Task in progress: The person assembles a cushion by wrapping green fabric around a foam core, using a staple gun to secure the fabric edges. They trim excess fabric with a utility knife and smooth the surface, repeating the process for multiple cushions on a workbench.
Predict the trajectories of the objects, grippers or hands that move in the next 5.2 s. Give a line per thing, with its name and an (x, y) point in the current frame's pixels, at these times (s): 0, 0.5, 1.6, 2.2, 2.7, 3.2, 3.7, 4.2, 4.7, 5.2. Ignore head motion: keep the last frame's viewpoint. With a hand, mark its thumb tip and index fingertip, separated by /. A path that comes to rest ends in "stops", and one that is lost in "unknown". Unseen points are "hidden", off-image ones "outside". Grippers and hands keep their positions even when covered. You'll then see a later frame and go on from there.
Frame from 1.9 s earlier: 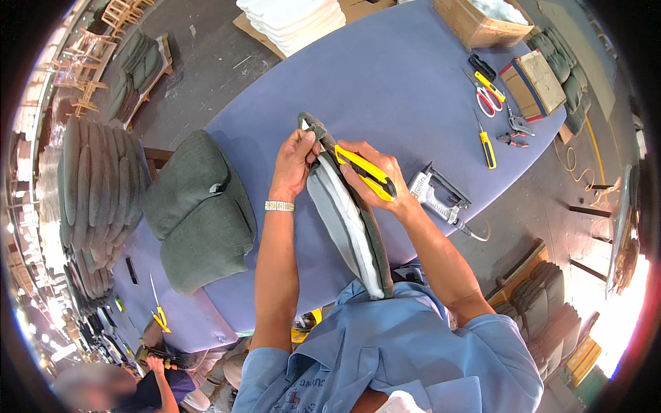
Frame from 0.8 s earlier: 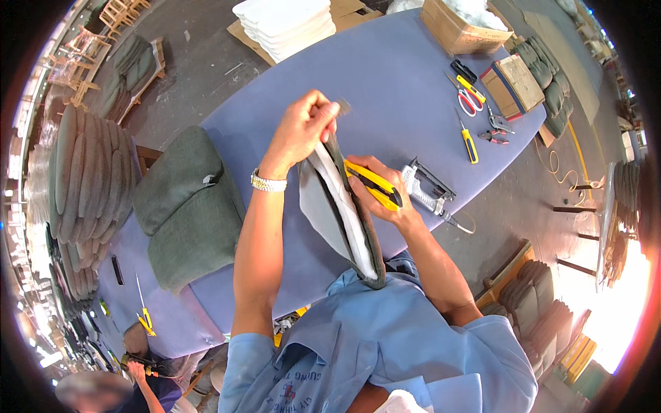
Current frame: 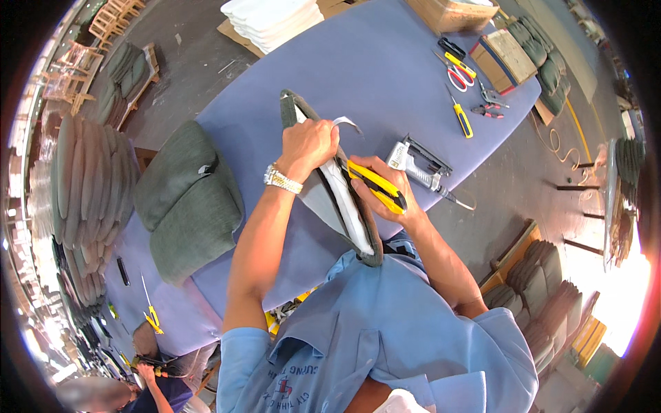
green fabric cushion: (333, 186) (336, 187) (336, 184) (304, 205) stops
yellow utility knife: (376, 186) (384, 196) (410, 278) (444, 230) (377, 230) (426, 216) (446, 212) (380, 222) (421, 206) (435, 203)
thin fabric strip: (339, 124) (331, 117) (335, 136) (303, 267) (288, 333) hidden hidden hidden hidden hidden
left hand: (338, 130)/(323, 136) (337, 116)/(339, 141) (335, 109)/(338, 129) (293, 148)/(299, 151) (296, 341)/(298, 341) (302, 341)/(303, 340) (284, 301)/(284, 292) (359, 199)/(375, 190) (421, 191)/(413, 182) (443, 201)/(414, 183)
right hand: (357, 182)/(356, 161) (363, 193)/(362, 169) (391, 274)/(390, 251) (419, 224)/(421, 201) (358, 235)/(343, 217) (405, 217)/(395, 197) (420, 212)/(421, 186) (430, 185)/(424, 161) (477, 121)/(475, 105) (482, 110)/(474, 110)

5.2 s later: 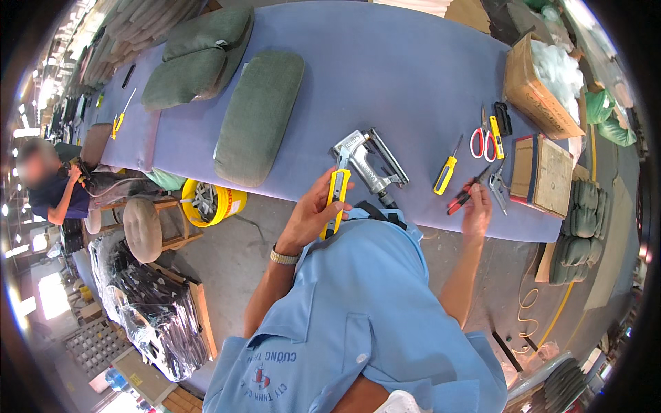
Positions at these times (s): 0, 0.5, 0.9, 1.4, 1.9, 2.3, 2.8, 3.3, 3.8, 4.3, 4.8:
yellow utility knife: (336, 198) (295, 261) (294, 310) (335, 316) (446, 307) (473, 294) (456, 298) (435, 292) (404, 283) (330, 239) (436, 134)
red-handled pliers: (467, 192) (338, 226) (320, 282) (368, 292) (467, 284) (493, 280) (503, 247) (474, 265) (480, 172) (472, 179) (472, 179)
left hand: (342, 202)/(336, 167) (307, 260)/(298, 226) (307, 309)/(295, 282) (342, 310)/(335, 282) (434, 299)/(433, 271) (461, 286)/(460, 268) (439, 290)/(436, 272) (422, 288)/(415, 275) (400, 266)/(395, 257) (333, 226)/(330, 217) (288, 187)/(292, 184)
right hand: (475, 186)/(470, 181) (343, 239)/(334, 214) (331, 291)/(319, 269) (374, 300)/(367, 278) (461, 291)/(464, 268) (487, 286)/(483, 272) (500, 243)/(499, 243) (470, 261)/(467, 264) (472, 178)/(475, 171) (341, 242)/(337, 224) (434, 137)/(443, 130)

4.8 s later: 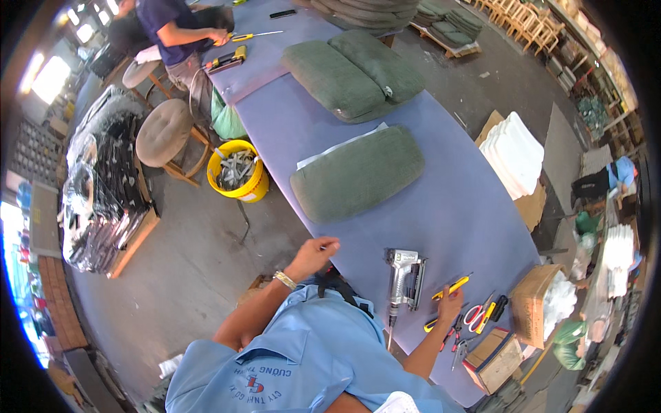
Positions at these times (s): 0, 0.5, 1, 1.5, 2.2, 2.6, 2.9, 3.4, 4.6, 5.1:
green fabric cushion: (357, 172) (358, 177) (380, 176) (402, 185) (401, 157) (453, 179) (460, 184) (463, 179) (336, 201) (334, 201)
left hand: (336, 246)/(337, 244) (292, 188)/(292, 195) (331, 192)/(335, 178) (329, 224)/(350, 188) (382, 139)/(384, 93) (421, 179)/(431, 133) (424, 160)/(429, 135) (429, 156)/(432, 135) (395, 215)/(403, 205) (402, 217)/(404, 217)
right hand: (447, 286)/(456, 286) (384, 216)/(390, 212) (407, 207)/(394, 205) (417, 210)/(405, 199) (463, 190)/(439, 181) (517, 177)/(493, 167) (523, 175)/(503, 166) (529, 173)/(511, 158) (393, 235)/(417, 211) (390, 236)/(401, 220)

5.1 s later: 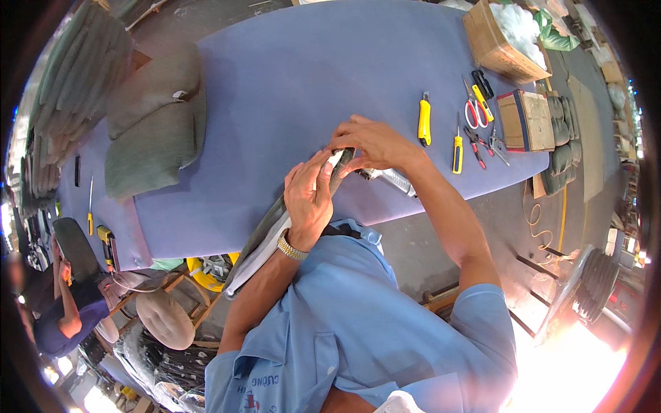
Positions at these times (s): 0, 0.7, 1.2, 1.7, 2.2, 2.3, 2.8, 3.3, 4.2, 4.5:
green fabric cushion: (277, 222) (281, 216) (284, 217) (291, 220) (313, 221) (313, 216) (318, 200) (324, 201) (336, 200) (312, 208)
left hand: (329, 164)/(330, 154) (348, 179)/(349, 167) (355, 183)/(354, 170) (359, 196)/(361, 179) (353, 179)/(363, 153) (360, 164)/(371, 151) (356, 151)/(366, 144) (356, 158)/(366, 141) (363, 180)/(365, 140) (364, 178)/(360, 138)
right hand: (343, 177)/(332, 152) (348, 174)/(344, 143) (354, 173)/(353, 152) (370, 172)/(371, 174) (361, 189)/(364, 206) (359, 187)/(363, 204) (354, 174)/(354, 195) (353, 176)/(360, 197) (373, 179)/(368, 199) (382, 181)/(390, 155)

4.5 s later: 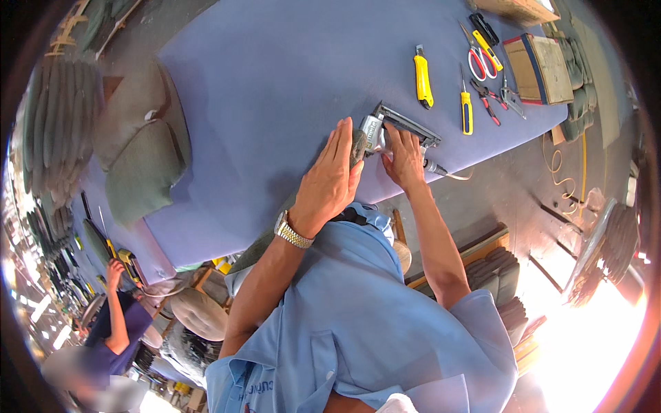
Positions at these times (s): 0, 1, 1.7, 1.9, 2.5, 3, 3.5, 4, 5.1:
green fabric cushion: (305, 206) (294, 212) (292, 207) (292, 207) (291, 206) (293, 203) (293, 205) (293, 207) (287, 211)
silver pneumatic staple gun: (399, 134) (399, 177) (395, 182) (395, 180) (396, 187) (393, 178) (394, 174) (397, 179) (392, 173)
right hand: (385, 152)/(389, 123) (391, 198)/(391, 152) (387, 196)/(389, 152) (387, 195)/(388, 150) (390, 199)/(389, 157) (393, 200)/(383, 153) (390, 194)/(382, 151) (389, 198)/(385, 156) (386, 187)/(379, 147)

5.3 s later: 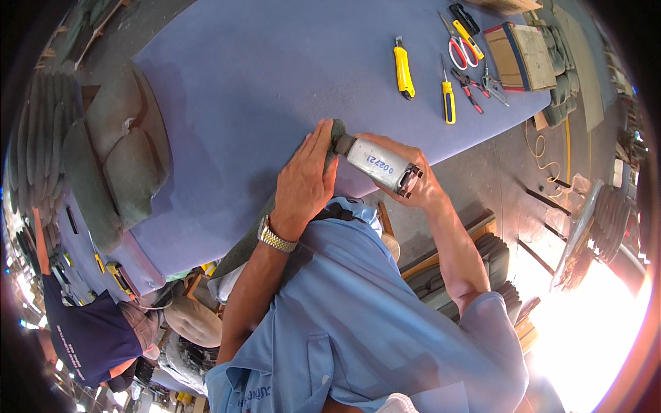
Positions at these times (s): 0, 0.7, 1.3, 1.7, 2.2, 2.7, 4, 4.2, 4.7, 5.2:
green fabric cushion: (272, 212) (268, 214) (268, 214) (268, 212) (265, 215) (280, 212) (162, 237) (160, 227) (164, 208) (205, 260)
silver pneumatic staple gun: (378, 164) (377, 170) (379, 171) (373, 171) (368, 166) (386, 167) (372, 136) stops
left hand: (334, 158)/(328, 120) (332, 157)/(327, 119) (332, 158)/(327, 119) (331, 159)/(327, 122) (331, 161)/(318, 121) (343, 164)/(324, 124) (175, 265)/(118, 243) (187, 255)/(122, 242) (216, 259)/(139, 233) (118, 235)/(90, 205)
right hand: (372, 181)/(362, 138) (371, 191)/(365, 141) (372, 194)/(367, 141) (367, 194)/(361, 141) (365, 189)/(357, 139) (376, 188)/(369, 143) (352, 114)/(352, 90) (276, 87)/(262, 49) (94, 92)/(115, 104) (91, 176)/(117, 155)

